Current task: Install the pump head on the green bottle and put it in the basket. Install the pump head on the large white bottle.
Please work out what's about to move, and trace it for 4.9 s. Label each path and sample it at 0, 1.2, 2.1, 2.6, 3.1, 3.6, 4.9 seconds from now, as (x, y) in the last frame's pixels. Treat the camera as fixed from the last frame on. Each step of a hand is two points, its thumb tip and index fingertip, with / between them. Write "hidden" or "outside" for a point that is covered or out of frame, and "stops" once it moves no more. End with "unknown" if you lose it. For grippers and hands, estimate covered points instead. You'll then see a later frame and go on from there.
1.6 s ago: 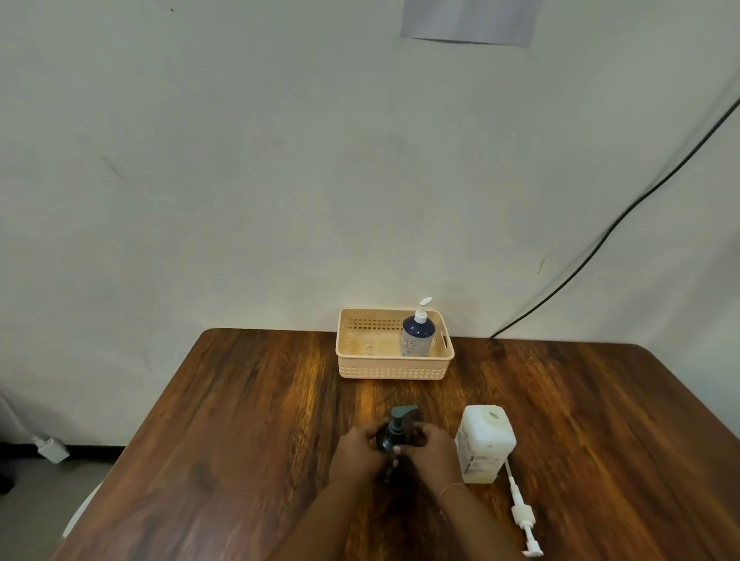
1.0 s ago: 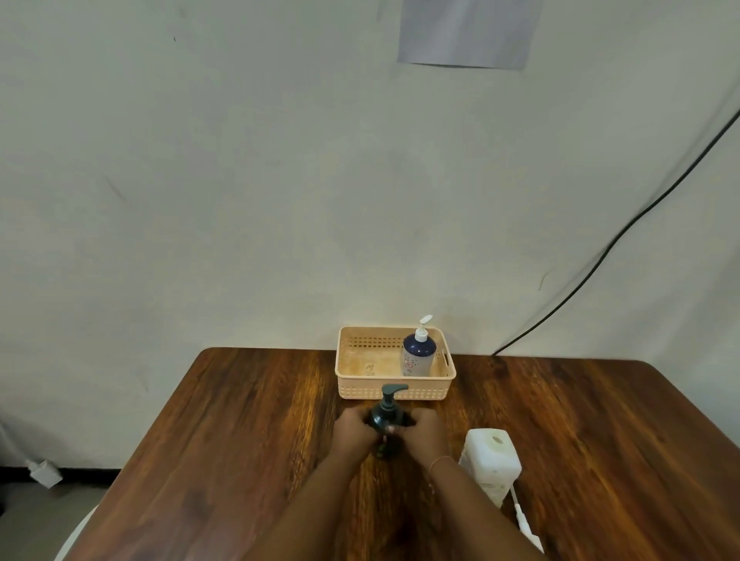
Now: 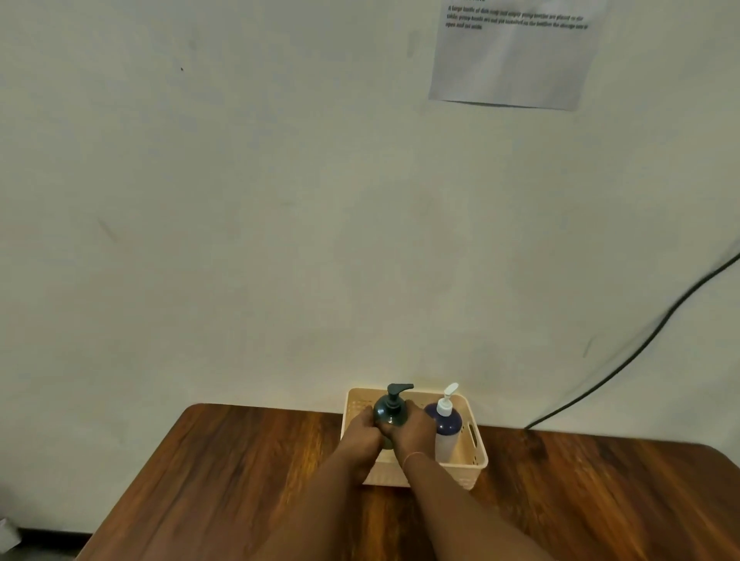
left hand: (385, 440)/(396, 414) (377, 446)/(392, 429) outside/(402, 534) outside outside outside outside/(418, 532)
right hand: (378, 416)/(392, 410) (371, 423)/(404, 409) (387, 548)/(415, 523) outside/(474, 555) outside outside outside

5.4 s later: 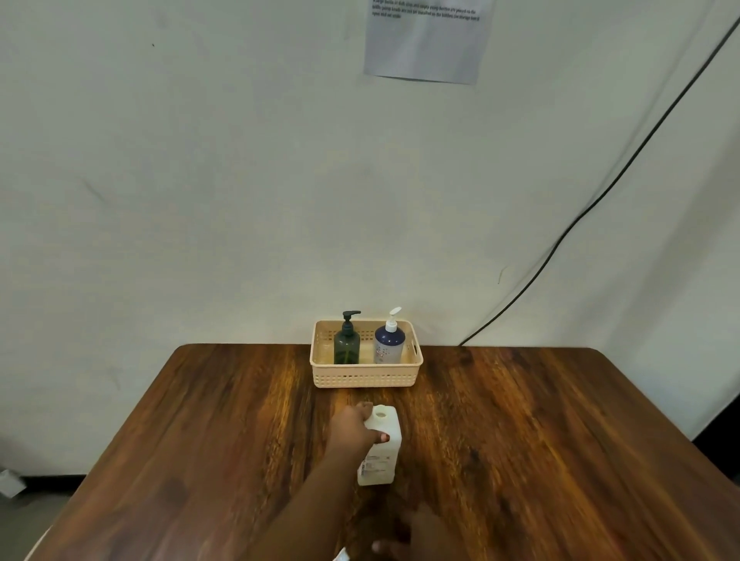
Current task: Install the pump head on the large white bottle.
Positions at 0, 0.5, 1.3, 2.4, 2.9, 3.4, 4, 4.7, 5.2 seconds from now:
white pump head with tube: (434, 496) (404, 496) (406, 354) (381, 409) stops

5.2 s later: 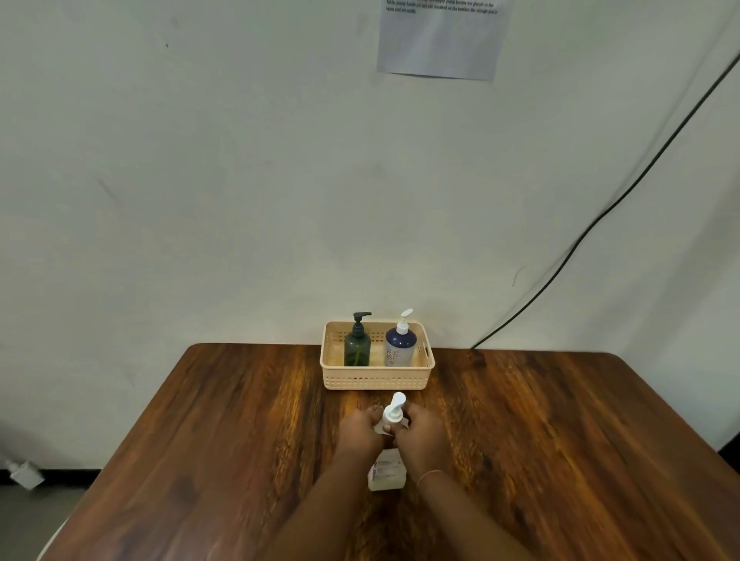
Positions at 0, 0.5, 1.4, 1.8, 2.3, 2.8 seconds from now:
large white bottle: (388, 456) (386, 456) (393, 452) (456, 441) (465, 369) (452, 351)
white pump head with tube: (393, 413) (391, 413) (399, 412) (463, 406) (469, 341) (456, 324)
left hand: (393, 433)/(382, 407) (388, 432)/(388, 410) (397, 432)/(380, 427) (460, 433)/(445, 420) (463, 364)/(459, 355) (445, 348)/(450, 340)
right hand: (391, 421)/(393, 410) (377, 421)/(397, 416) (392, 425)/(396, 425) (453, 418)/(458, 421) (463, 352)/(469, 353) (452, 332)/(455, 342)

